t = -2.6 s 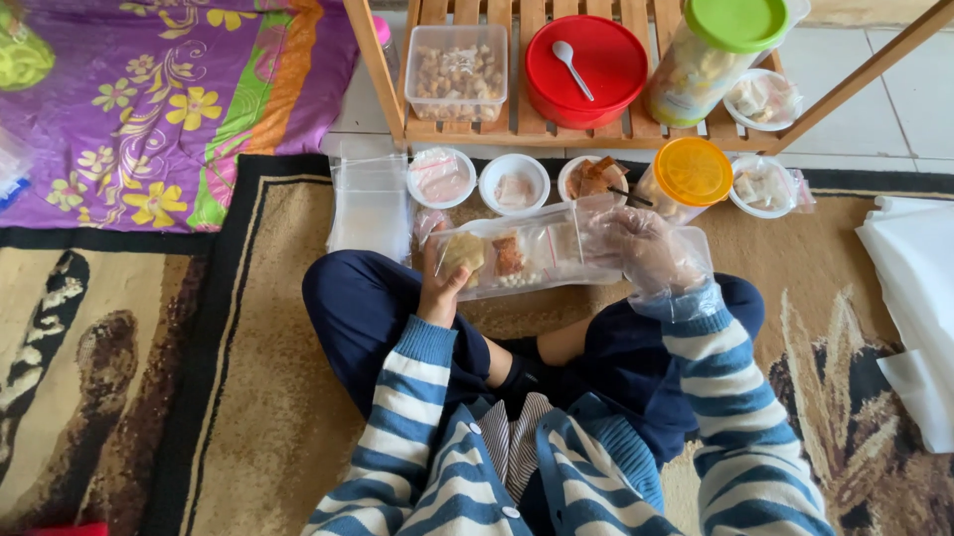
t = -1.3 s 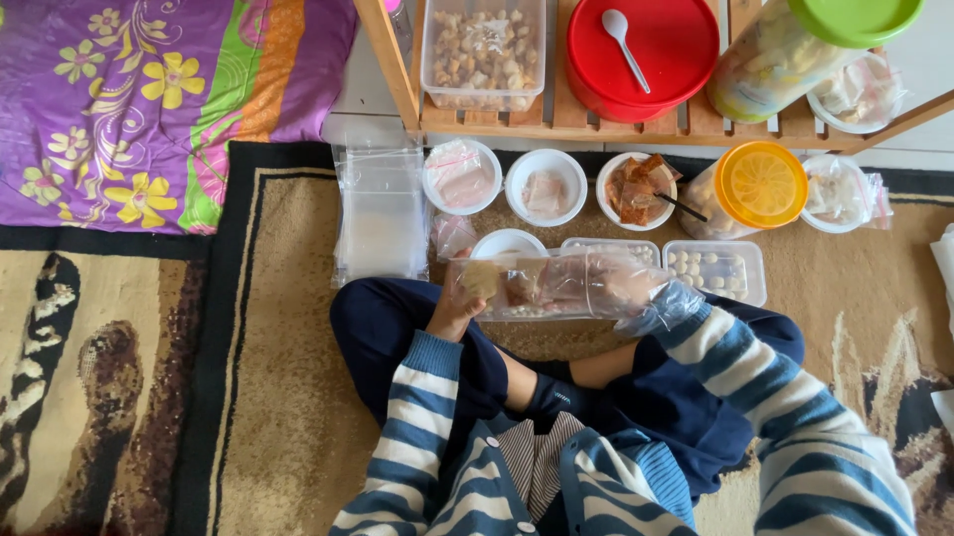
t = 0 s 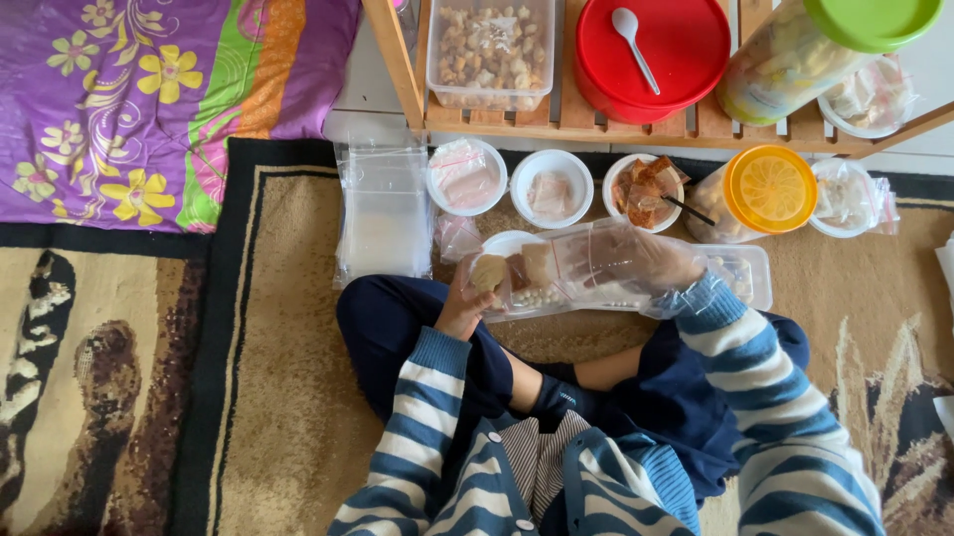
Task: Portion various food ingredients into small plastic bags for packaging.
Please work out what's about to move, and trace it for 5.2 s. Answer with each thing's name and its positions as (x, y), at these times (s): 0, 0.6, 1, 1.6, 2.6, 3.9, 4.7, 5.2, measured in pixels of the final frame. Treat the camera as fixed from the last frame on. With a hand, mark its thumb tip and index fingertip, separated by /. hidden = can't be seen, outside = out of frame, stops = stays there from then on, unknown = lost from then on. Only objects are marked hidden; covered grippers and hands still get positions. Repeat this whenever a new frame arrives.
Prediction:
large clear zip bag of food ingredients: (549, 272) (595, 245) (599, 287) (613, 302) (600, 310) (585, 308) stops
left hand: (496, 294)/(478, 245) (559, 301)/(527, 270) (577, 296)/(567, 229) (599, 278)/(599, 270) (594, 286)/(593, 280) (584, 291)/(585, 294) (569, 283)/(566, 292) (574, 289)/(576, 302)
right hand: (597, 259)/(569, 247) (568, 260)/(614, 227) (589, 311)/(607, 287) (655, 265)/(653, 276) (630, 280)/(637, 281) (606, 290)/(603, 292) (604, 287)/(603, 296) (604, 291)/(601, 308)

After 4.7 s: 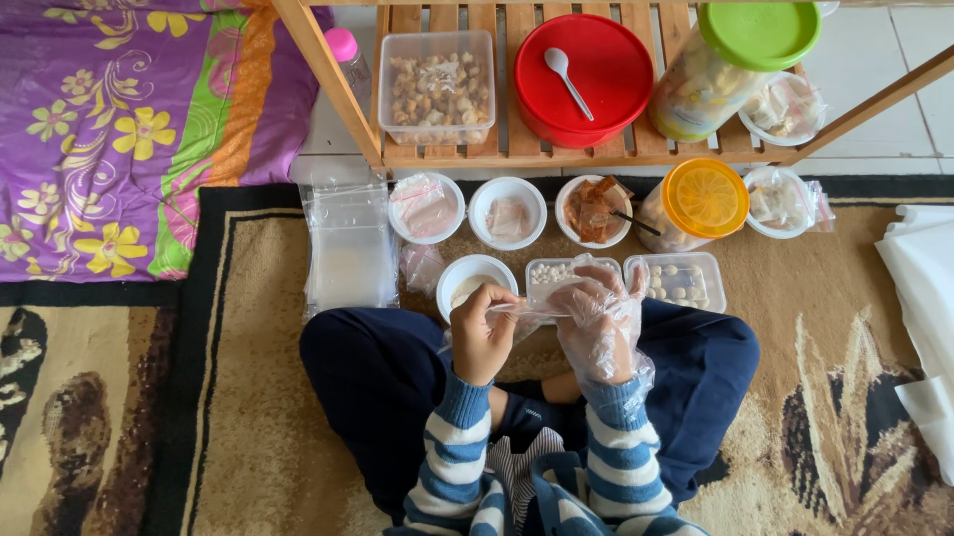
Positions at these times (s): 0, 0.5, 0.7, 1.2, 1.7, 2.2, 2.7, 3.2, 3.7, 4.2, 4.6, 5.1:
large clear zip bag of food ingredients: (534, 317) (535, 321) (529, 315) (540, 316) (537, 323) (534, 323) (529, 319) (520, 316) (523, 320) (517, 320) (504, 319) (508, 320)
left hand: (519, 297)/(516, 305) (523, 302)/(525, 313) (510, 302)/(511, 310) (517, 306)/(518, 310) (538, 313)/(537, 315) (524, 311)/(527, 319) (513, 306)/(512, 316) (521, 299)/(525, 305) (530, 304)/(530, 309) (519, 305)/(520, 314) (492, 309)/(489, 316) (463, 320)/(462, 326)
right hand: (555, 299)/(554, 307) (554, 303)/(552, 318) (541, 309)/(545, 319) (566, 309)/(567, 307) (553, 319)/(546, 322) (536, 315)/(546, 321) (562, 290)/(568, 296) (519, 309)/(531, 309) (515, 311)/(539, 314) (511, 319)/(528, 317) (524, 311)/(523, 321) (567, 296)/(552, 307)

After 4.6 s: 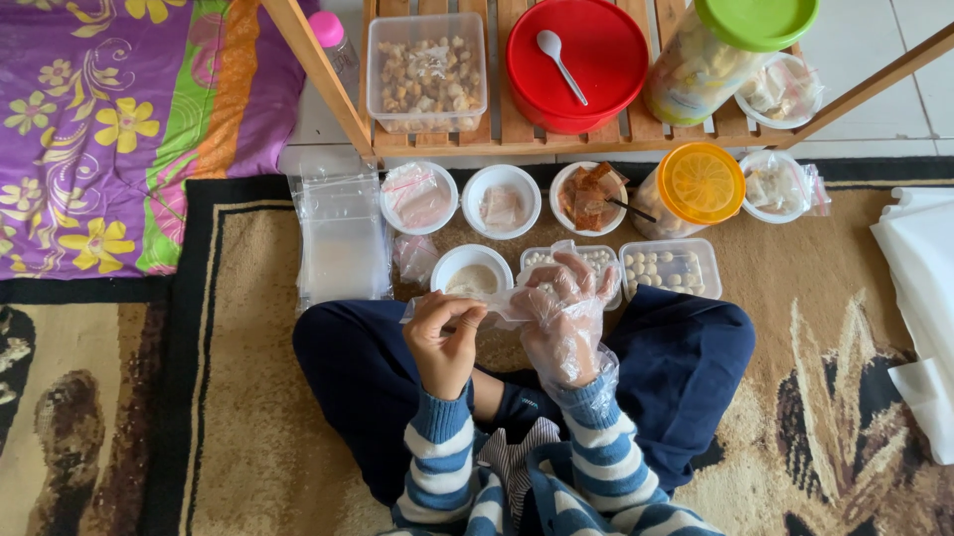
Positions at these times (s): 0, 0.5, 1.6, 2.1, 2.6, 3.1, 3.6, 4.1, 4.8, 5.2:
large clear zip bag of food ingredients: (498, 310) (502, 311) (513, 177) outside outside outside outside outside hidden hidden
left hand: (486, 300)/(483, 308) (456, 312)/(455, 318) (575, 197)/(446, 192) outside outside outside outside outside (432, 268)/(422, 248) (423, 276)/(412, 254)
right hand: (519, 302)/(518, 312) (561, 286)/(547, 297) (682, 234)/(655, 213) (556, 264)/(552, 261) (552, 265)/(552, 245) (551, 280)/(550, 262) (551, 277)/(551, 260) (566, 262)/(558, 251) (578, 267)/(571, 260) (587, 286)/(595, 250)

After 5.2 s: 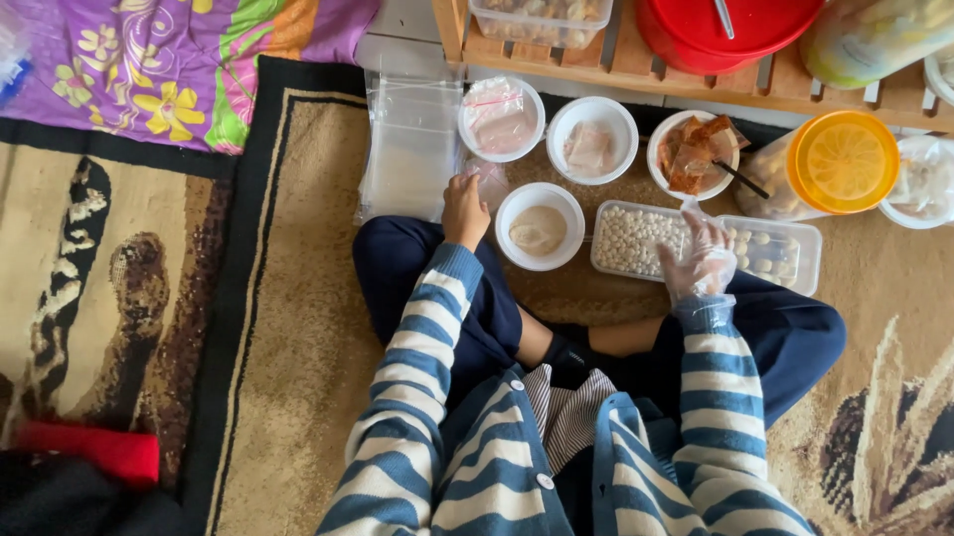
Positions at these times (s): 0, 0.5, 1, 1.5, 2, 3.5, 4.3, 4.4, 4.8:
clear rectangular container lid: (644, 243) (639, 240) (644, 236) (685, 230) (827, 166) (842, 180) stops
small clear plastic bag: hidden hidden hidden hidden hidden (594, 253) (568, 241) (572, 246) (579, 253)
left hand: (484, 202)/(477, 176) (476, 204)/(470, 189) (466, 199)/(465, 199) (464, 197)/(461, 195) (472, 191)/(471, 185) (581, 258)/(588, 243) (576, 247)/(573, 219) (578, 253)/(574, 221) (594, 271)/(587, 234)
right hand: (661, 248)/(683, 211) (628, 265)/(616, 207) (617, 281)/(620, 200) (651, 280)/(663, 193) (777, 200)/(851, 130) (603, 261)/(604, 254) (620, 245)/(600, 242) (614, 249)/(593, 246) (596, 259)/(601, 252)

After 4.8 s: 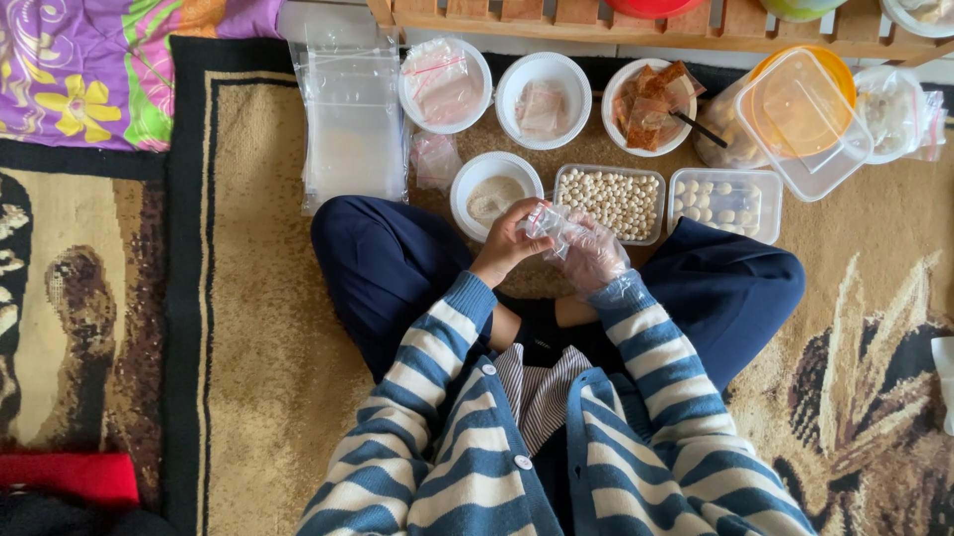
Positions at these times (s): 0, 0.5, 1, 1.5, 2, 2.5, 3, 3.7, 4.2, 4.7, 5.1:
white plastic spoon: hidden hidden outside outside outside (688, 30) (630, 204) (603, 230) (615, 237) (601, 230) (586, 239)
small clear plastic bag: (543, 225) (546, 226) (516, 198) (520, 194) (513, 203) (511, 203) (538, 213) (561, 228) (574, 239) (572, 256) (565, 252)
left hand: (559, 241)/(550, 203) (557, 240)/(550, 204) (522, 213)/(506, 176) (517, 207)/(511, 174) (524, 216)/(513, 180) (537, 217)/(521, 179) (563, 223)/(550, 187) (567, 237)/(578, 207) (591, 261)/(595, 217) (581, 243)/(609, 237) (571, 233)/(595, 248)
right hand: (560, 230)/(564, 221) (561, 243)/(565, 205) (627, 66)/(639, 42) outside outside (688, 81)/(682, 88) (687, 227)/(690, 248) (661, 235)/(653, 232) (683, 215)/(656, 243) (636, 176)/(636, 214) (627, 196)/(621, 223)

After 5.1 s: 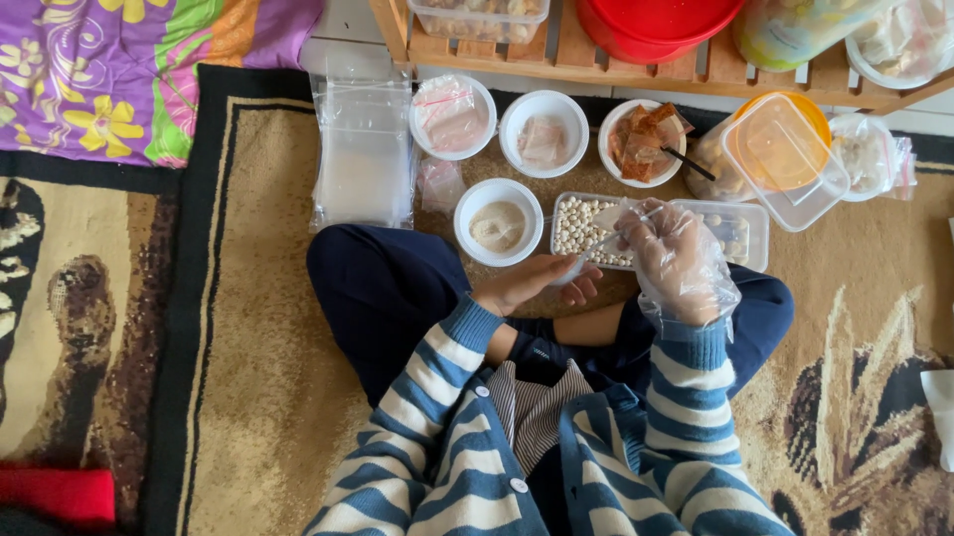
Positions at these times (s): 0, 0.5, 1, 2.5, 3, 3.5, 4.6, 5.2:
white plastic spoon: (590, 256) (593, 261) (610, 258) (618, 243) (615, 246) (676, 204) (645, 220) (638, 233)
small clear plastic bag: (568, 274) (568, 284) (581, 291) (583, 255) (580, 259) (550, 246) (578, 229) (589, 231)
left hand: (574, 255)/(596, 271) (585, 261)/(600, 284) (596, 268)/(604, 294) (580, 261)/(589, 241) (593, 271)/(596, 246) (574, 262)/(572, 226) (587, 246)/(581, 211) (605, 240)/(594, 205)
right hand: (627, 219)/(622, 244) (653, 213)/(635, 225) (671, 208)/(653, 219) (674, 204)/(655, 211) (670, 205)/(655, 217) (745, 200)/(730, 199) (697, 210)/(692, 216) (677, 227)/(669, 231)

